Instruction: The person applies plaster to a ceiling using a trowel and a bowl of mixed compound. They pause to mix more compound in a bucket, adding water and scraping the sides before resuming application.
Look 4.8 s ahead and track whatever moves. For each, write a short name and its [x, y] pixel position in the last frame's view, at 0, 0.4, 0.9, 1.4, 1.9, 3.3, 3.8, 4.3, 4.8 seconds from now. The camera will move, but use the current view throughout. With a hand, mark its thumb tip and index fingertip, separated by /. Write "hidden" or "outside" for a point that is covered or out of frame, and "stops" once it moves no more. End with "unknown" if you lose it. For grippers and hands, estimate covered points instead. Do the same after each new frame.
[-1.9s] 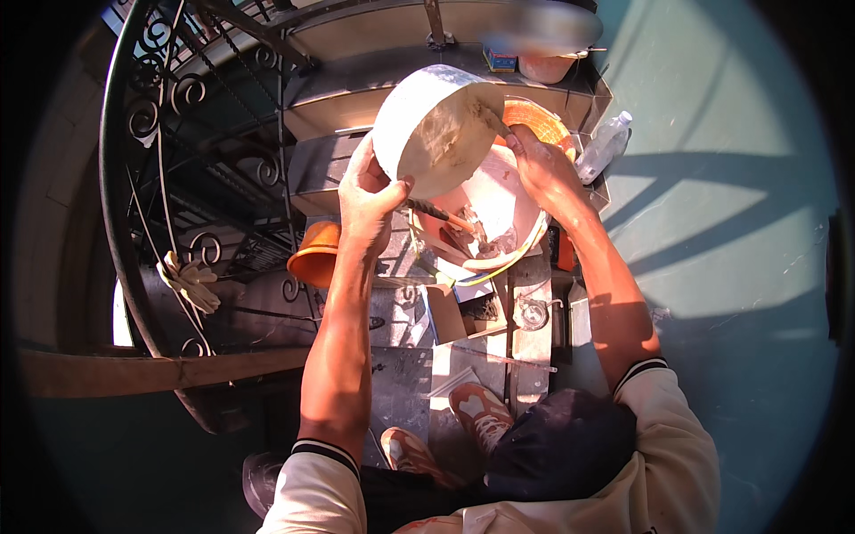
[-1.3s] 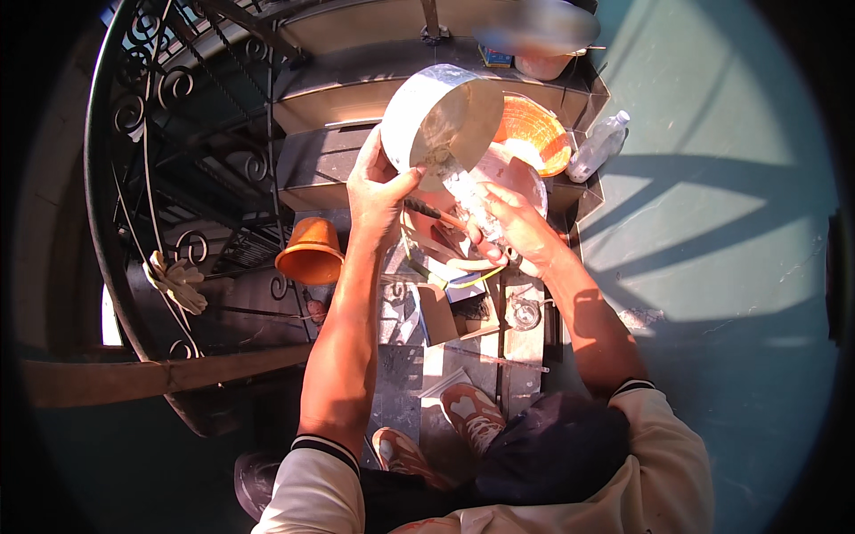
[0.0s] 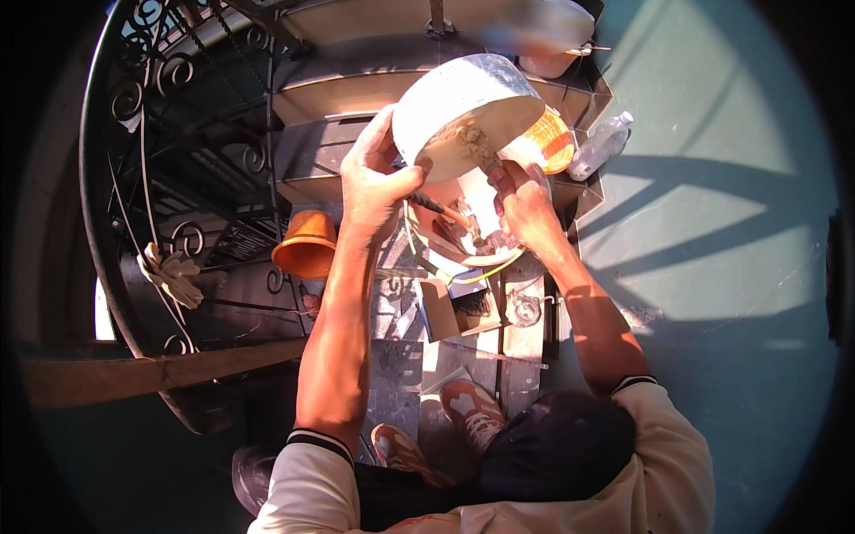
white plastic bowl: [465, 116] [442, 110] [450, 154] [462, 164] [478, 159] [456, 159] [441, 139] [469, 139] [455, 148]
narrow plaster-covered putty knife: [492, 166] [468, 199] [550, 198] [574, 214] [589, 238] [541, 150] [492, 185] [447, 168] [434, 168]
left hand: [425, 169]/[412, 104] [419, 147]/[394, 113] [425, 156]/[416, 145] [434, 158]/[431, 154] [453, 153]/[449, 147] [432, 153]/[427, 128] [410, 163]/[383, 123] [445, 179]/[410, 142] [419, 184]/[391, 149]
right hand: [497, 171]/[495, 168] [488, 199]/[463, 211] [566, 211]/[549, 193] [593, 232]/[579, 214] [605, 259]/[594, 241] [546, 165]/[547, 135] [517, 208]/[504, 186] [466, 200]/[460, 164] [458, 213]/[442, 177]

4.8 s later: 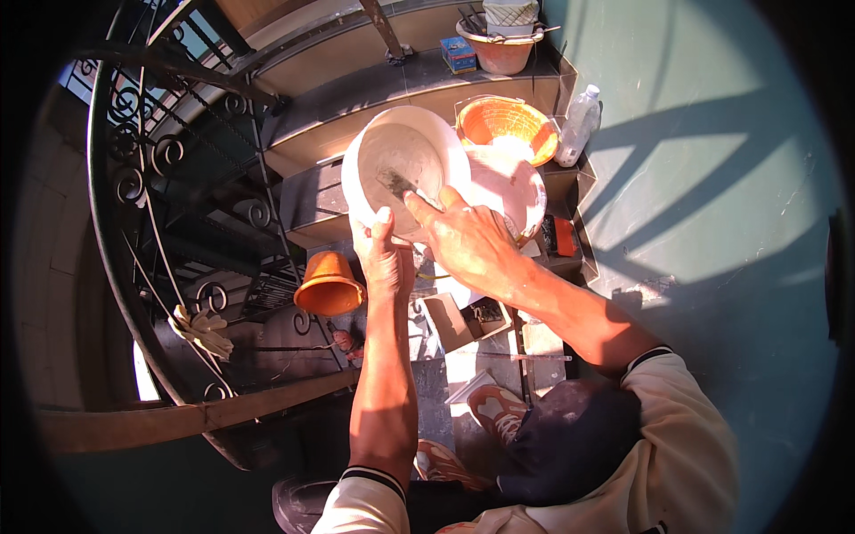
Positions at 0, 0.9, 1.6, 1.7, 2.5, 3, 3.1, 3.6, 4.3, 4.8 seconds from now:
white plastic bowl: [406, 170] [404, 171] [393, 197] [394, 196] [441, 220] [557, 352] [560, 360] [540, 352] stops
narrow plaster-covered putty knife: [403, 190] [454, 237] [595, 224] [587, 225] [596, 251] [577, 256] [567, 244] [558, 232] [650, 183] [492, 222]
wide metal putty knife: hidden hidden hidden hidden hidden hidden hidden hidden [603, 244] [465, 236]
left hand: [389, 208]/[365, 181] [389, 198]/[364, 163] [367, 206]/[366, 189] [367, 207]/[365, 189] [388, 198]/[408, 188] [536, 337]/[529, 322] [544, 345]/[534, 333] [472, 255]/[490, 268] [535, 279]/[531, 287] [488, 249]/[505, 243]
right hand: [435, 225]/[413, 195] [467, 235]/[449, 240] [600, 237]/[592, 230] [594, 231]/[583, 231] [596, 260]/[592, 258] [561, 265]/[566, 263] [550, 256]/[554, 250] [536, 250]/[544, 234] [617, 209]/[626, 206] [511, 233]/[499, 225]

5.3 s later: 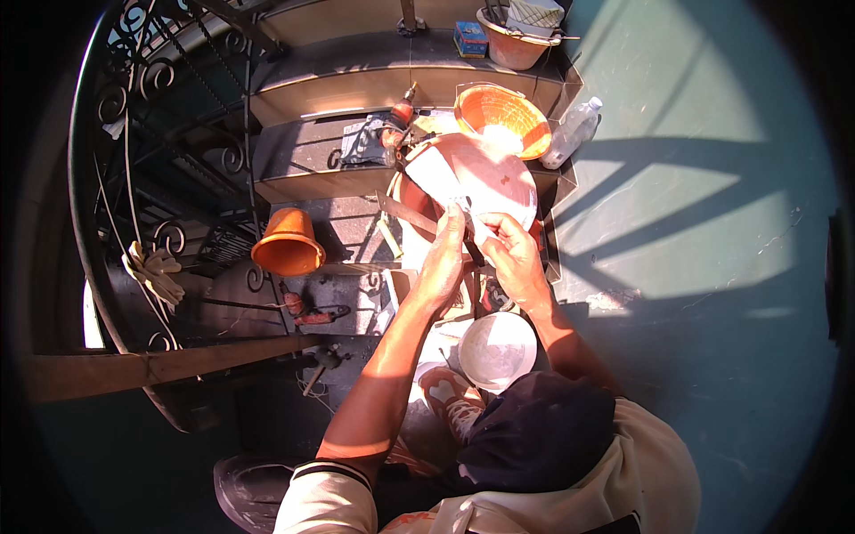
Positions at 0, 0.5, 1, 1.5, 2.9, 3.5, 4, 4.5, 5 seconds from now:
narrow plaster-covered putty knife: [476, 224] [457, 215] [458, 193] [471, 208] [451, 207] [453, 190] [465, 207] [451, 204] [464, 200]
wide metal putty knife: [448, 196] [441, 193] [436, 206] [430, 197] [422, 204] [421, 199] [414, 197] [421, 197] [432, 210]
left hand: [461, 213]/[475, 216] [446, 222]/[442, 203] [441, 232]/[441, 209] [435, 222]/[425, 200] [426, 223]/[422, 198] [424, 219]/[418, 193] [425, 223]/[412, 193] [431, 223]/[423, 204] [435, 234]/[430, 212]
right hand: [482, 238]/[480, 220] [472, 250]/[465, 218] [474, 216]/[470, 194] [474, 239]/[470, 207] [459, 226]/[454, 204] [460, 210]/[455, 189] [468, 229]/[464, 203] [461, 224]/[454, 199] [468, 212]/[460, 191]

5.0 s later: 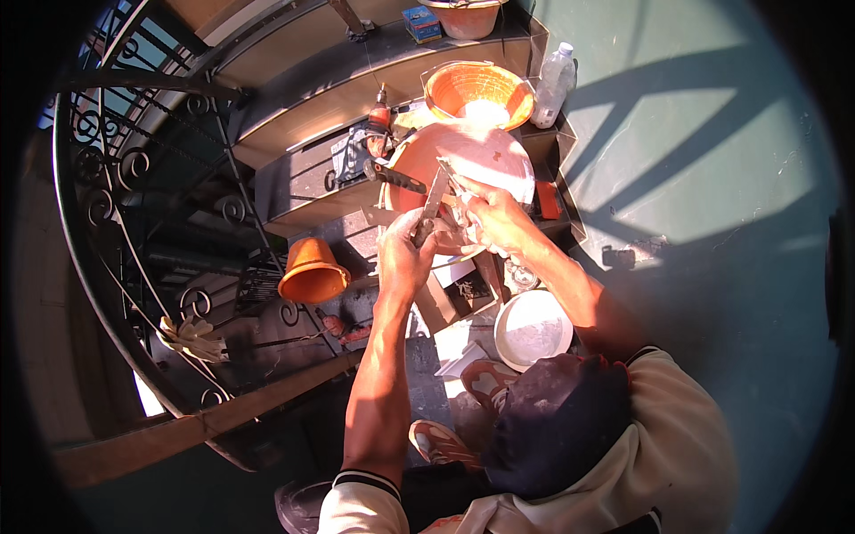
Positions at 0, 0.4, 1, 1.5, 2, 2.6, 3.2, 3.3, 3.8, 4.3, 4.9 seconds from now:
narrow plaster-covered putty knife: [460, 191] [463, 185] [463, 199] [469, 219] [482, 209] [494, 203] [493, 210] [488, 212] [488, 196] [493, 203] [490, 208]
wide metal putty knife: [430, 210] [435, 213] [434, 211] [432, 199] [447, 201] [461, 201] [461, 205] [458, 205] [457, 204] [452, 200] [447, 193]
left hand: [439, 233]/[429, 212] [437, 231]/[427, 212] [438, 234]/[430, 213] [434, 227]/[433, 216] [445, 224]/[444, 221] [473, 227]/[469, 212] [464, 222]/[462, 209] [459, 215]/[455, 201] [470, 223]/[463, 210] [465, 215]/[462, 205] [458, 209]/[454, 197]
right hand: [467, 203]/[454, 183] [467, 203]/[455, 183] [470, 213]/[464, 191] [481, 223]/[471, 206] [492, 213]/[480, 203] [499, 195]/[486, 193] [496, 200]/[483, 192] [493, 203]/[481, 195] [491, 211]/[491, 190] [500, 213]/[500, 191] [496, 218]/[492, 195]

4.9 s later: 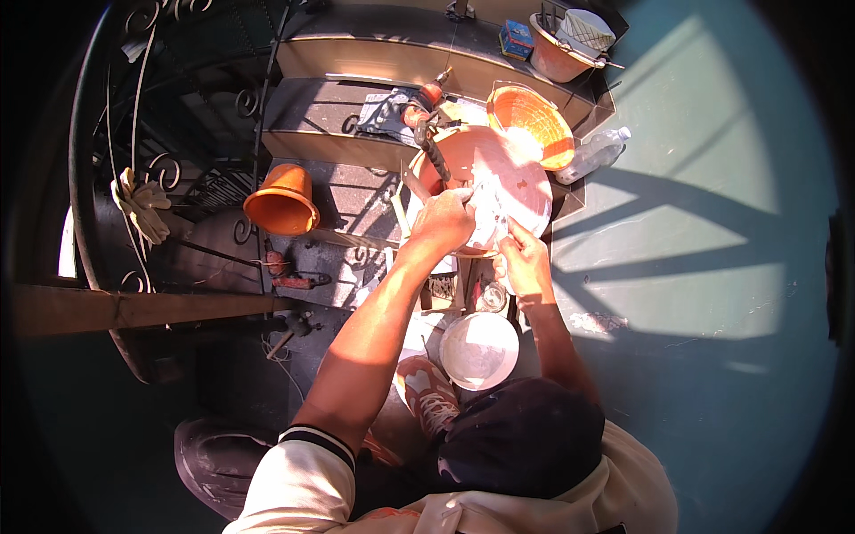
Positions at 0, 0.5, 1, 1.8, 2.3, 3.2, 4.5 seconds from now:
narrow plaster-covered putty knife: [500, 224] [510, 219] [496, 230] [503, 223] [518, 219] [525, 216] [550, 215]
wide metal putty knife: [474, 192] [485, 211] [475, 192] [481, 192] [488, 209] [474, 196] [461, 188]
left hand: [478, 211]/[475, 198] [487, 225]/[481, 213] [477, 212]/[477, 200] [480, 214]/[480, 199] [484, 231]/[484, 217] [469, 209]/[464, 194] [441, 210]/[449, 187]
right hand: [502, 235]/[504, 215] [509, 230]/[509, 210] [503, 236]/[502, 218] [506, 240]/[515, 214] [510, 238]/[518, 214] [527, 235]/[528, 213] [558, 238]/[559, 220]

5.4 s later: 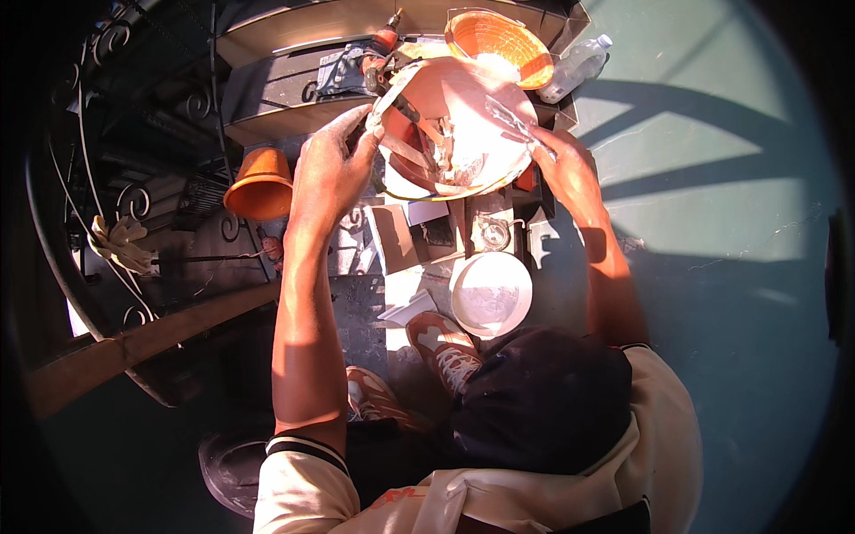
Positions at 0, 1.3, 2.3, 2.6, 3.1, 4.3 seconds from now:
wide metal putty knife: [383, 104] [368, 117] [428, 302] [452, 310] [434, 310] [411, 298]
clear plastic water bottle: [574, 69] [585, 91] [452, 350] [462, 353] [445, 349] [413, 344]
small white bottle cap: [604, 41] hidden hidden hidden hidden [540, 275]
left hand: [383, 129]/[369, 108] [401, 138]/[404, 159] [436, 357]/[449, 311] [460, 364]/[451, 313] [433, 359]/[447, 312] [413, 349]/[426, 312]
right hand: [536, 147]/[532, 126] [615, 63]/[628, 60] [501, 287]/[502, 278] [504, 288]/[501, 277] [498, 310]/[491, 290] [539, 286]/[537, 270]

